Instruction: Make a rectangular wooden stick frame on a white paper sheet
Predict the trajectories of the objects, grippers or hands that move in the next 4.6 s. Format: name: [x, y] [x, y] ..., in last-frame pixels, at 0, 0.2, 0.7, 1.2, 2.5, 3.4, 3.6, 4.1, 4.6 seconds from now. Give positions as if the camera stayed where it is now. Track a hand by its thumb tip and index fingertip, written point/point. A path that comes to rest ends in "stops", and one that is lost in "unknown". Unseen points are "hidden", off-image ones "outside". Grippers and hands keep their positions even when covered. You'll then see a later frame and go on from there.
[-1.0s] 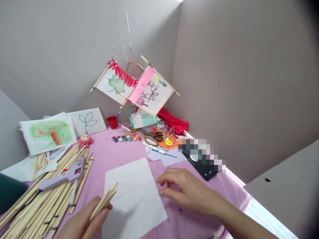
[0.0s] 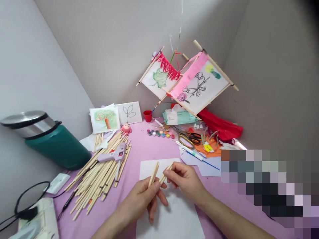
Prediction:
wooden stick: hidden hidden [157, 207] [151, 194] [145, 201] [144, 204] stops
wooden stick: hidden hidden [165, 200] [173, 204] [184, 208] stops
left hand: [162, 179]/[167, 189] [163, 181]/[167, 193] [163, 187]/[164, 198] [158, 187]/[153, 194] [145, 189]/[145, 185] [138, 189]/[137, 192] [140, 191]/[137, 194] [142, 192]/[137, 194] [144, 192]/[137, 193]
right hand: [165, 171]/[170, 179] [165, 172]/[168, 180] [168, 171]/[164, 176] [165, 173]/[161, 172] [166, 178]/[167, 180] [147, 183]/[149, 192] [147, 183]/[149, 191] stops

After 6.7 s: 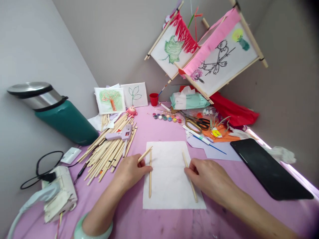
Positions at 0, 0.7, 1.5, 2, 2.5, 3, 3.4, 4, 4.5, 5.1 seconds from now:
wooden stick: [189, 177] [202, 171] [201, 174] stops
wooden stick: hidden hidden [166, 143] [164, 148] [164, 148] [167, 150] stops
wooden stick: hidden hidden [146, 144] [142, 146] [141, 147] [145, 151] stops
left hand: [150, 166]/[143, 168] [149, 155]/[148, 165] [154, 146]/[153, 155] [152, 150]/[152, 151] [150, 148]/[150, 150] [150, 156]/[150, 156] stops
right hand: [191, 168]/[194, 176] [194, 161]/[200, 167] [174, 141]/[171, 141] [171, 147]/[166, 149] [170, 147]/[167, 149] stops

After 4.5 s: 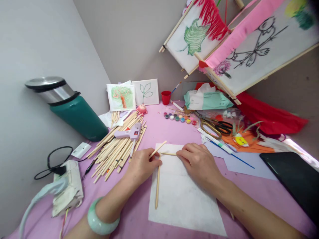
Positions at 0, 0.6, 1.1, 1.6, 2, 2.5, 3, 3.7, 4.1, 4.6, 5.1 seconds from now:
wooden stick: [231, 214] [231, 214] [231, 214] [218, 184] [210, 163] stops
left hand: [160, 160]/[159, 158] [160, 160]/[159, 157] [158, 155]/[159, 158] [157, 154]/[158, 155] [152, 155]/[153, 157] [154, 158]/[154, 159] [160, 161]/[154, 164] [153, 154]/[153, 160] [153, 157]/[154, 160] stops
right hand: [181, 154]/[178, 158] [181, 154]/[178, 156] [222, 170]/[222, 176] [219, 176]/[224, 185] [191, 158]/[189, 159] [178, 154]/[177, 157] [177, 154]/[177, 157] [172, 161]/[172, 164] [158, 174]/[165, 182] [160, 174]/[162, 181] [159, 170]/[164, 178]

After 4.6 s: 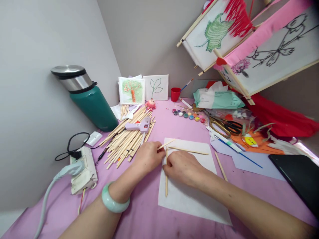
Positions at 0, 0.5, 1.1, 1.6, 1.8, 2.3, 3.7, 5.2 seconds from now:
wooden stick: [223, 171] [223, 171] [223, 171] [223, 171] [223, 171] [223, 171] [234, 181] [210, 183]
wooden stick: [160, 147] [160, 147] [162, 147] [162, 147] [162, 148] [162, 148] [165, 144] [173, 151]
left hand: [163, 151]/[163, 154] [164, 151]/[163, 154] [167, 152]/[164, 157] [168, 152]/[166, 154] [168, 153]/[167, 154] [169, 154]/[166, 154] [170, 145]/[168, 149] [182, 154]/[181, 154]
right hand: [170, 165]/[171, 172] [169, 161]/[173, 170] [182, 148]/[180, 148] [181, 147]/[180, 149] [181, 147]/[179, 149] [181, 147]/[180, 150] [233, 172]/[233, 179] [205, 177]/[204, 180]

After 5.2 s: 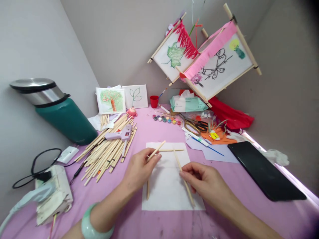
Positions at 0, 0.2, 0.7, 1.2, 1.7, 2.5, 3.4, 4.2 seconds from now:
wooden stick: [183, 177] [196, 175] [194, 173] [193, 173] [192, 174] [191, 174] [192, 173] [190, 172]
wooden stick: [153, 154] [147, 150] [145, 149] [145, 149] [144, 149] [144, 150] [148, 148] [174, 168]
left hand: [160, 155]/[161, 155] [151, 152]/[152, 153] [148, 150]/[148, 152] [149, 150]/[149, 152] [147, 149]/[147, 151] [148, 151]/[147, 155] [150, 150]/[151, 153] [163, 167]/[164, 168]
right hand: [181, 172]/[181, 176] [195, 169]/[194, 172] [194, 167]/[192, 169] [193, 168]/[191, 165] [191, 167]/[193, 169] [189, 163]/[194, 170] [189, 162]/[194, 169] [192, 171]/[188, 170]

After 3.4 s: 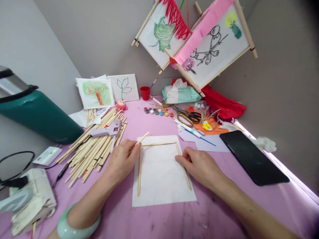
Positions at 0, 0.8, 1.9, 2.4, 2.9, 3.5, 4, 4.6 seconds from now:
wooden stick: [137, 143] [164, 162] [160, 195] [160, 194] [160, 193] [160, 195] [164, 194] [167, 193]
left hand: [139, 145]/[141, 148] [152, 163]/[154, 164] [132, 198]/[135, 194] [133, 198]/[136, 194] [132, 198]/[135, 196] [133, 198]/[135, 199] [136, 195]/[137, 196] [148, 194]/[153, 194]
right hand: [181, 154]/[186, 161] [182, 165]/[178, 164] [177, 191]/[174, 196] [175, 190]/[174, 195] [175, 188]/[174, 194] [174, 191]/[176, 198] [196, 176]/[192, 180] [198, 185]/[192, 189]

